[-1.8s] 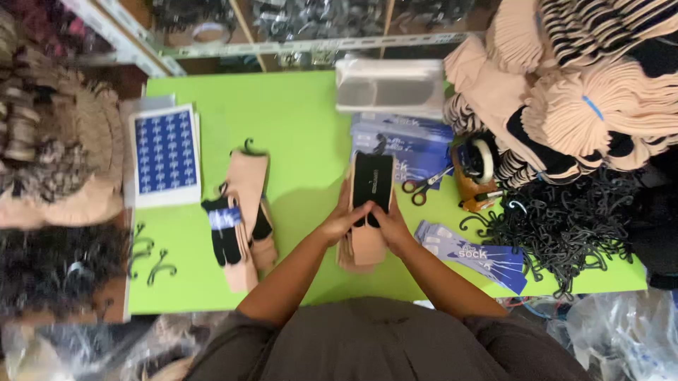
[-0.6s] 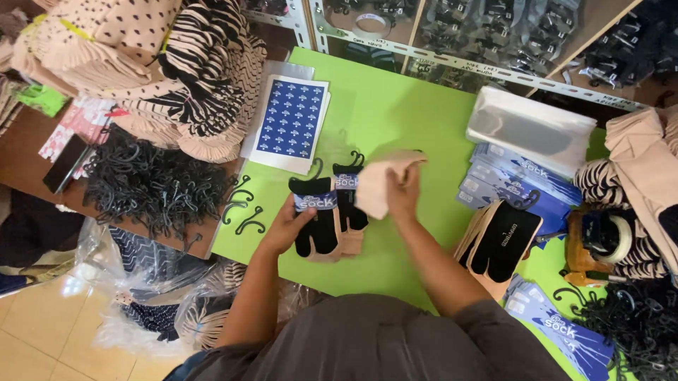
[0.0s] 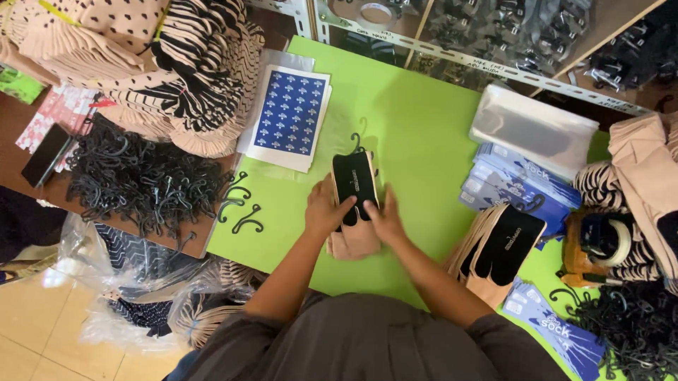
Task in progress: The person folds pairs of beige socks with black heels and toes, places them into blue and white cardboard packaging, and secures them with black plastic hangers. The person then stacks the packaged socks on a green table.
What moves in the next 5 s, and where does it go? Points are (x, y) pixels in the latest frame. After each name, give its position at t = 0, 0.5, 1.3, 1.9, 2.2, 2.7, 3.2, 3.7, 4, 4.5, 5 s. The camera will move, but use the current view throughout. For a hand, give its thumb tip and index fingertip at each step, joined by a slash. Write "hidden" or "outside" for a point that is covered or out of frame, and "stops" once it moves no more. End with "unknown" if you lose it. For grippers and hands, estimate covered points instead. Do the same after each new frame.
stack of beige and black socks: (492, 254) (492, 254) (536, 276) (534, 277) (550, 285) (551, 307) stops
beige and black sock pair without label: (355, 201) (336, 180) stops
sock pair with blue label: (373, 190) (357, 170) (354, 175) stops
beige and black sock pair: (501, 252) (501, 252) (529, 263) (515, 258) (525, 264) (528, 268) (532, 268) (537, 270) (537, 270) (584, 264) (514, 252)
blue cardboard sock label: hidden hidden hidden (546, 321) (545, 320) (550, 261) (537, 240) (542, 239) (540, 242) (576, 262) (504, 276)
left hand: (358, 200)/(337, 185) (347, 177)/(319, 147) (544, 268)/(510, 232) (528, 226)/(498, 210) (529, 223)/(520, 202) (530, 231)/(533, 220) (528, 235)/(518, 224) (543, 234)/(528, 222) (554, 243)/(540, 226) (549, 256)/(566, 241) (483, 257)/(475, 244)
right hand: (363, 204)/(384, 184) (459, 222)/(486, 201) (538, 289)/(539, 283) (552, 308)/(553, 304) (547, 322)/(550, 310) (572, 269)/(575, 258) (566, 255)/(574, 233) (580, 252)/(582, 251) (560, 247)/(579, 232) (583, 295)/(579, 268) (527, 294)/(522, 280)

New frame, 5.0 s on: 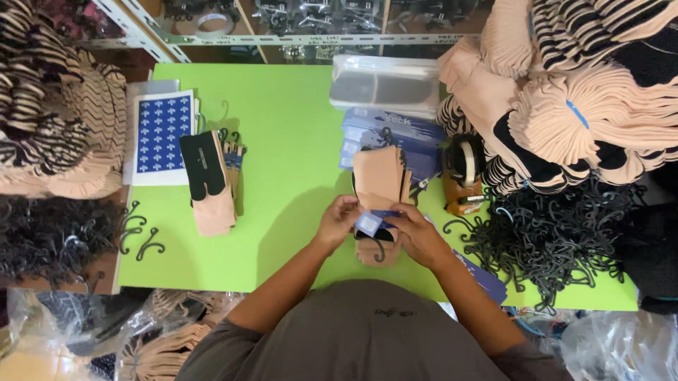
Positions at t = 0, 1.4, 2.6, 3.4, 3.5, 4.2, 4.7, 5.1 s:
beige and black sock pair: (377, 196) (379, 182) (385, 184) (358, 179) (365, 183) (260, 204) stops
beige and black sock pair: hidden hidden hidden hidden hidden (393, 181) (373, 214) (397, 212)
blue cardboard sock label: (376, 220) (380, 203) (386, 208) (355, 169) (357, 174) (254, 177) stops
left hand: (362, 210)/(357, 200) (371, 209)/(378, 199) (383, 215)/(385, 198) (334, 180)/(345, 178) (351, 185)/(354, 176) (274, 173)/(275, 175) (370, 195)/(373, 187) (386, 214)/(382, 202)
right hand: (395, 230)/(384, 218) (421, 204)/(426, 191) (404, 200)/(410, 186) (370, 179)/(364, 163) (380, 182)/(370, 155) (396, 175)/(402, 167) (390, 218)/(414, 178) (438, 206)/(440, 187)

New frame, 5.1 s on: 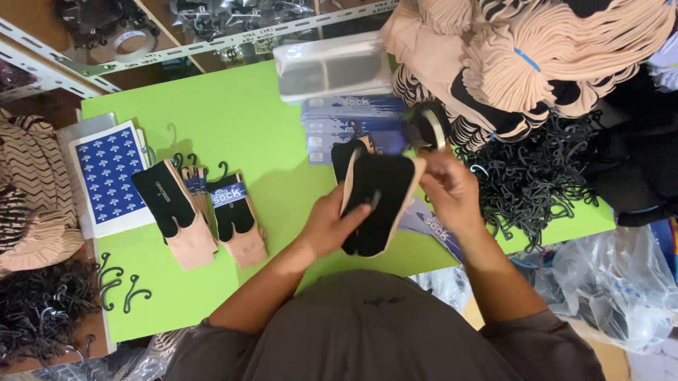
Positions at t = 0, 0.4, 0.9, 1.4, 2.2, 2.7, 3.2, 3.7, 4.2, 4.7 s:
beige and black sock pair: (379, 201) (362, 199) (362, 202) (362, 200) (363, 192) (363, 176) (364, 177) (364, 175) (364, 176) (364, 181)
blue cardboard sock label: hidden (426, 212) (368, 180) (358, 175) (364, 173) (357, 201) (364, 204) (358, 201) (363, 203) (365, 202)
left hand: (369, 207)/(362, 194) (350, 177)/(344, 190) (336, 176)/(343, 170) (353, 179)/(344, 167) (350, 177)/(350, 161) (329, 201)/(330, 190) (346, 214)/(343, 198) (328, 201)/(325, 200) (350, 216)/(353, 207) (359, 214)/(362, 202)
right hand: (418, 184)/(416, 165) (422, 223)/(432, 209) (377, 176)/(372, 169) (367, 172)/(364, 161) (371, 177)/(386, 137) (376, 210)/(362, 204) (366, 220)/(363, 200) (362, 218)/(361, 198) (361, 220)/(360, 197) (443, 158)/(448, 154)

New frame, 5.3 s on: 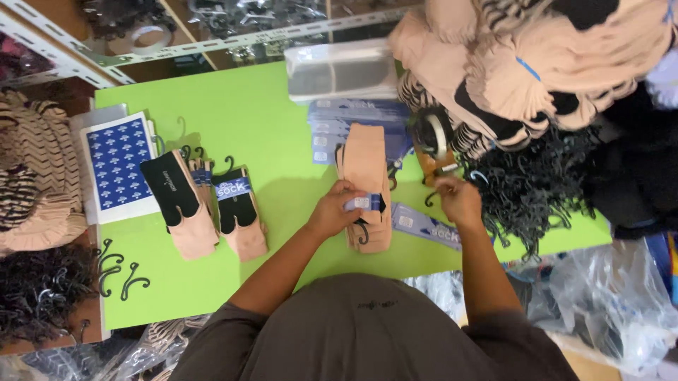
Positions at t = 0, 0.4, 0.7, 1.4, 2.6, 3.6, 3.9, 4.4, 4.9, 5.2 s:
beige and black sock pair: (366, 178) (370, 175) (370, 171) (356, 163) (246, 207) stops
beige and black sock pair: hidden hidden hidden hidden (372, 200) (367, 198) (368, 196) (375, 160) (371, 180) (372, 179)
blue cardboard sock label: (366, 202) (367, 203) (366, 197) (351, 169) (236, 180) stops
blue cardboard sock label: hidden hidden hidden hidden (424, 222) (365, 173) (369, 168) (376, 143) (370, 192) (371, 194)
left hand: (361, 209)/(364, 191) (362, 211)/(365, 193) (345, 197)/(353, 195) (329, 196)/(314, 159) (373, 187)/(362, 173) (339, 175)/(344, 166) (361, 169)/(349, 167) (357, 166)/(362, 152) (357, 200)/(364, 189) (361, 203)/(368, 191)
right hand: (437, 189)/(433, 182) (375, 196)/(381, 179) (379, 202)/(359, 196) (351, 181)/(351, 169) (425, 228)/(426, 212) (387, 166)/(384, 162) (375, 173)/(387, 154) (384, 168)/(386, 155) (373, 206)/(375, 187) (372, 208)/(371, 186)

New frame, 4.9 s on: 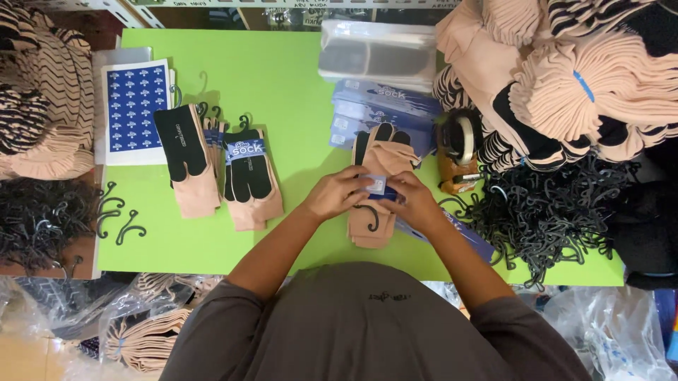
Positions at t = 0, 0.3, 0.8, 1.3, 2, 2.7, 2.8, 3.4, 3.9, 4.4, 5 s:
beige and black sock pair: (383, 175) (384, 174) (386, 171) (386, 169) (385, 169) (250, 179) stops
beige and black sock pair: hidden hidden hidden hidden hidden (372, 186) (372, 186) (373, 193) (373, 190) (376, 202) (374, 205)
blue cardboard sock label: (379, 187) (380, 190) (382, 193) (381, 190) (382, 192) (245, 149) stops
blue cardboard sock label: hidden hidden hidden hidden hidden hidden hidden hidden (437, 212) (445, 199) (381, 178)
left hand: (365, 193)/(374, 183) (368, 197)/(378, 185) (373, 202)/(378, 189) (373, 201)/(380, 184) (372, 198)/(380, 180) (249, 174)/(228, 163) (264, 168)/(246, 147) (369, 170)/(365, 157) (371, 182)/(364, 172) (376, 207)/(360, 165) (360, 176)/(361, 170)
right hand: (380, 202)/(386, 183) (378, 204)/(382, 181) (465, 169)/(470, 166) (465, 192)/(470, 189) (410, 187)/(412, 161) (377, 137)/(387, 126) (374, 139)/(396, 125) (386, 165)/(393, 133) (432, 221)/(439, 207) (436, 220)/(444, 209) (401, 180)/(399, 173)

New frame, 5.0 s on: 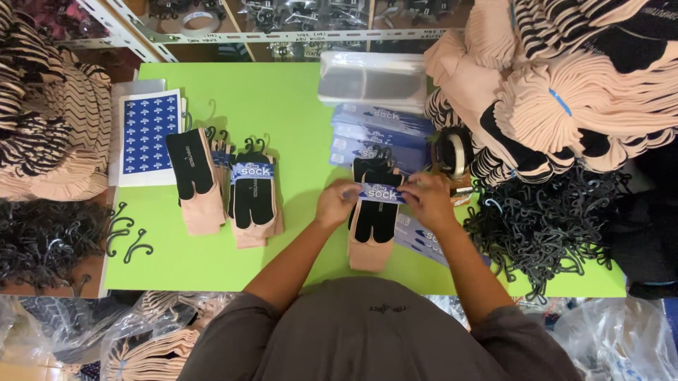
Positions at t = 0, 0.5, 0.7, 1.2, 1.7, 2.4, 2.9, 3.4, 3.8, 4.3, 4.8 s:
beige and black sock pair: (374, 219) (379, 208) (386, 181) (375, 187) stops
blue cardboard sock label: (380, 193) (385, 185) (385, 161) (370, 207) (372, 211) (377, 212) (378, 214) (378, 213) (379, 214) (371, 215) (369, 212)
left hand: (360, 192)/(361, 186) (375, 186)/(369, 175) (366, 182)/(370, 164) (362, 217)/(367, 205) (360, 219)/(345, 198) (364, 221)/(369, 210) (372, 221)/(378, 209) (376, 221)/(379, 207) (375, 221)/(381, 206) (375, 224)/(378, 206) (360, 198)/(375, 199)
right hand: (399, 195)/(397, 188) (388, 189)/(396, 181) (398, 188)/(396, 176) (381, 216)/(377, 198) (381, 223)/(374, 203) (378, 224)/(373, 204) (378, 226)/(370, 199) (455, 180)/(461, 177) (464, 205)/(463, 201) (384, 211)/(386, 183) (388, 211)/(375, 209)

